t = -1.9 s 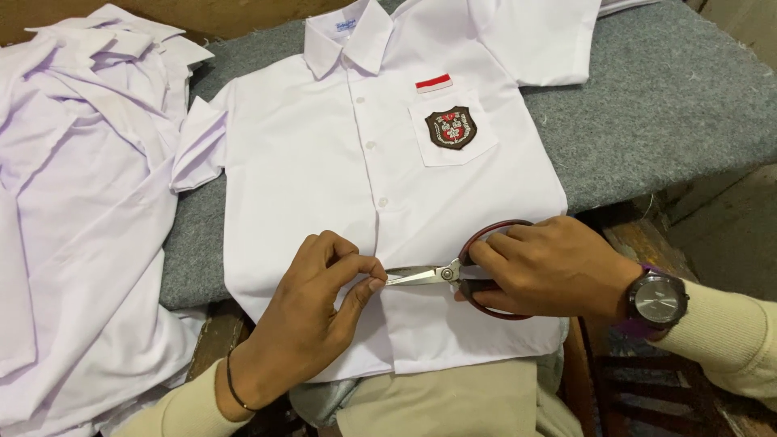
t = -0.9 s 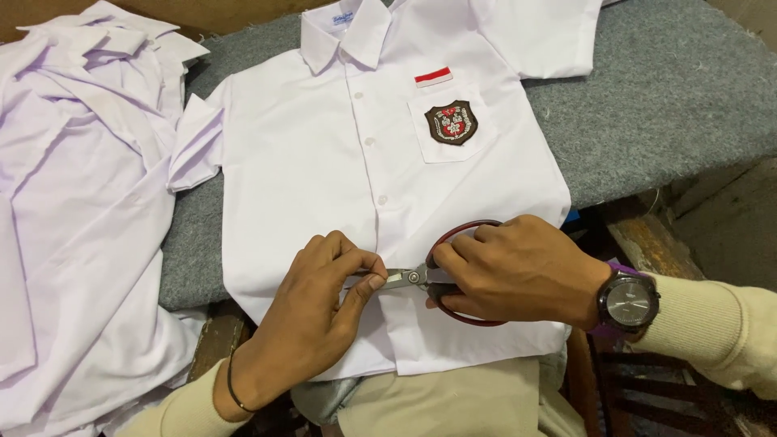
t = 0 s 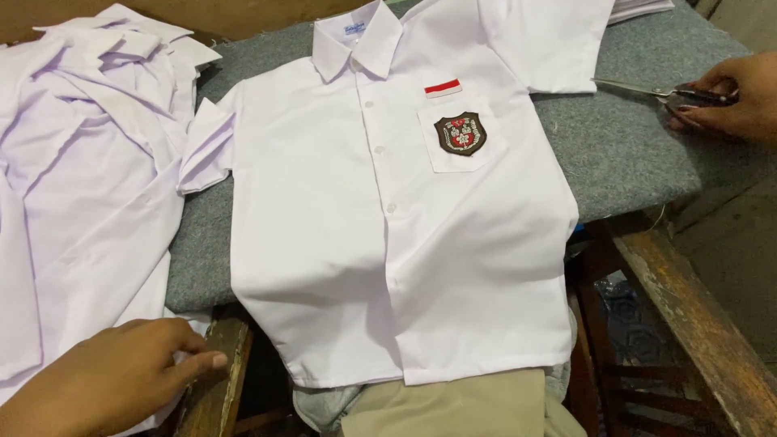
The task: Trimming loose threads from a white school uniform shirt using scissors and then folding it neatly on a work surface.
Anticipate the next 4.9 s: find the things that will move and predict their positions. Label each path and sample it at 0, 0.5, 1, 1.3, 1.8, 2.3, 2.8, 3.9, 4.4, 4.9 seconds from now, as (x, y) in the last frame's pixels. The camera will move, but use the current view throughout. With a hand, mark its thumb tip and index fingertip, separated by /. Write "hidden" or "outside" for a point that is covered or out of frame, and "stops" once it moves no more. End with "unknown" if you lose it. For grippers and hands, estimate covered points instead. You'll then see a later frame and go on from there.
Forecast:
left hand: (223, 353)/(199, 368) (380, 316)/(375, 285) (412, 297)/(404, 299) (406, 289)/(404, 298) (409, 288)/(406, 298) (389, 298)/(386, 304) (384, 318)/(427, 279) (397, 367)/(395, 355) (410, 314)/(405, 277) (400, 298)/(394, 289)
right hand: (681, 116)/(701, 94) (547, 171)/(544, 156) (425, 296)/(417, 278) (419, 306)/(418, 277) (420, 308)/(421, 277) (439, 278)/(432, 273) (441, 278)/(441, 266) (427, 308)/(398, 288) (417, 301)/(407, 284) (424, 284)/(427, 288)

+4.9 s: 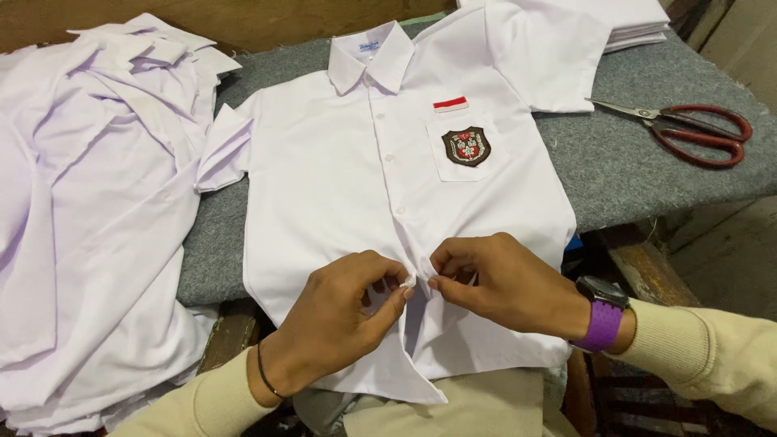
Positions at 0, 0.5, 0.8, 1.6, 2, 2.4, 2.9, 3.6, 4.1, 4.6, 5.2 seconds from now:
left hand: (409, 294)/(404, 286) (411, 293)/(405, 287) (410, 293)/(403, 284) (410, 292)/(407, 283) (410, 292)/(410, 283) (414, 288)/(415, 298) (408, 285)/(410, 298) (408, 287)/(407, 296) (409, 285)/(400, 304) (403, 286)/(411, 298) (402, 294)/(399, 300)
right hand: (431, 283)/(433, 287) (433, 292)/(441, 293) (424, 287)/(430, 301) (420, 281)/(423, 292) (422, 280)/(418, 291) (415, 289)/(412, 285) (418, 291)/(412, 284) (418, 292)/(415, 283) (418, 290)/(412, 279) (418, 290)/(407, 279) (417, 288)/(406, 276)

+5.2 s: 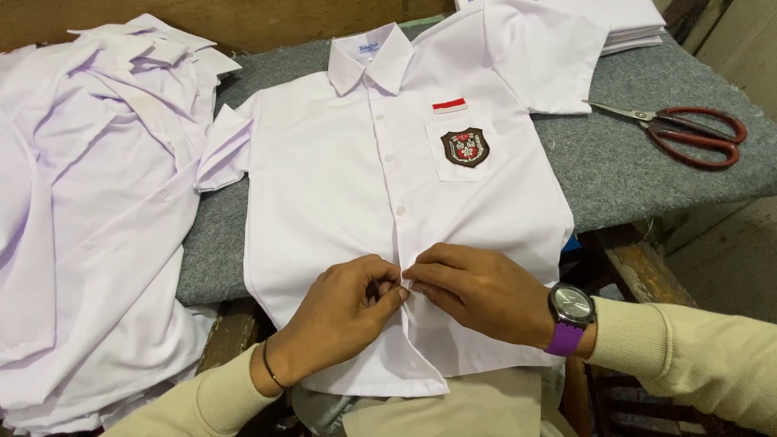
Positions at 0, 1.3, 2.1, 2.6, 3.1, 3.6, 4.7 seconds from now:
left hand: (403, 293)/(399, 300) (404, 291)/(401, 295) (407, 288)/(395, 297) (406, 298)/(391, 309) (290, 304)/(282, 327) (286, 315)/(250, 313) (444, 333)/(429, 357)
right hand: (417, 287)/(407, 276) (416, 297)/(420, 283) (418, 297)/(419, 284) (413, 302)/(424, 285) (530, 298)/(586, 314) (574, 294)/(551, 300) (401, 94)/(383, 88)

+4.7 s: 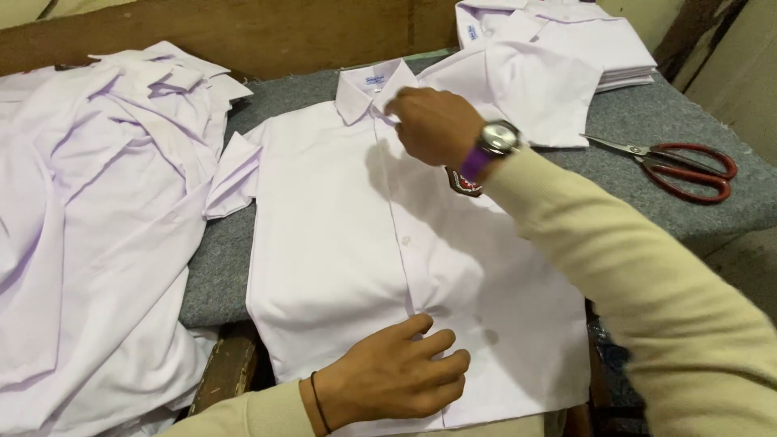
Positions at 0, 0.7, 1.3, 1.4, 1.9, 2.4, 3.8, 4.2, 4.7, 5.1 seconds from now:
left hand: (448, 357)/(433, 380) (458, 400)/(455, 406) (451, 416)/(463, 427) (455, 398)/(442, 425) (415, 401)/(416, 408) (424, 429)/outside (337, 144)/(339, 126) (337, 134)/(311, 107) (246, 120)/(239, 115) (202, 92)/(194, 88)
right hand: (407, 122)/(389, 116) (399, 102)/(388, 96) (388, 109)/(389, 105) (384, 112)/(389, 104) (400, 112)/(389, 104) (400, 115)/(389, 104) (534, 59)/(551, 22) (570, 43)/(584, 44) (588, 45)/(603, 49) (638, 2)/(648, 11)

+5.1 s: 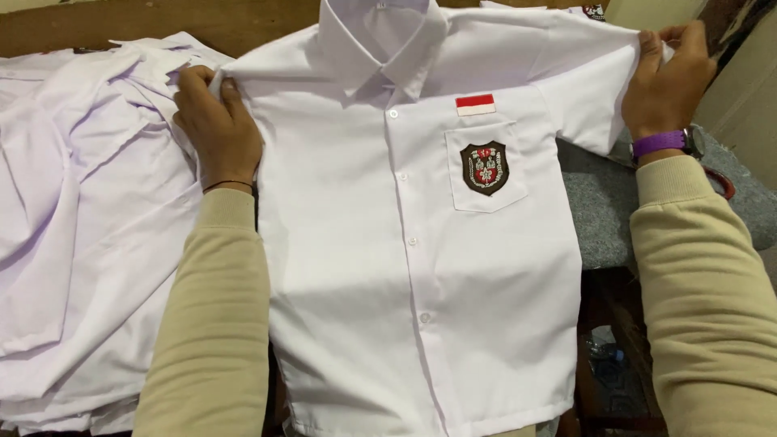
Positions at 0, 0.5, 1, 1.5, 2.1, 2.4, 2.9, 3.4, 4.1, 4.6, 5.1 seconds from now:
white school shirt with badge: (415, 225) (418, 241) (407, 246) (414, 244) (414, 247) (416, 247) (419, 230) (378, 35) (397, 227) (407, 213) (399, 216)
left hand: (225, 88)/(218, 84) (327, 127)/(328, 94) (362, 124)/(374, 103) (371, 108)/(354, 71) (354, 104)/(363, 79) (353, 92)/(360, 116) (298, 82)/(301, 73) (179, 82)/(169, 57) (284, 202)/(262, 202) (274, 96)/(267, 95) (266, 131)/(250, 102)
right hand: (652, 28)/(662, 36) (538, 65)/(533, 55) (400, 123)/(390, 107) (400, 95)/(401, 78) (437, 80)/(422, 72) (433, 91)/(440, 109) (492, 50)/(495, 66) (609, 17)/outside (562, 185)/(564, 186) (496, 92)/(511, 100) (506, 137)/(532, 124)

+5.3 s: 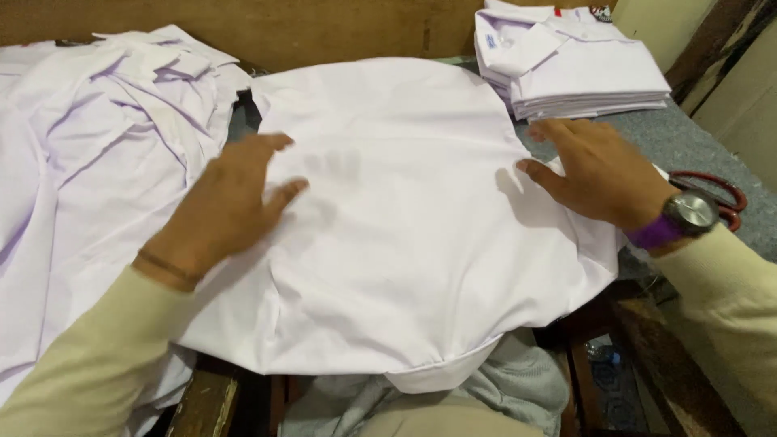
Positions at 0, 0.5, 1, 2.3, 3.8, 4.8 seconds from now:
white school shirt with badge: (401, 218) (403, 218) (396, 225) (385, 137) (391, 161) (398, 167)
left hand: (301, 192)/(292, 148) (243, 363)/(316, 304) (341, 230)/(336, 180) (279, 68)/(281, 39) (277, 65)/(259, 52) (277, 64)/(267, 54)
right hand: (523, 166)/(530, 132) (585, 234)/(606, 181) (452, 216)/(450, 170) (421, 29)/(438, 56) outside (498, 7)/outside

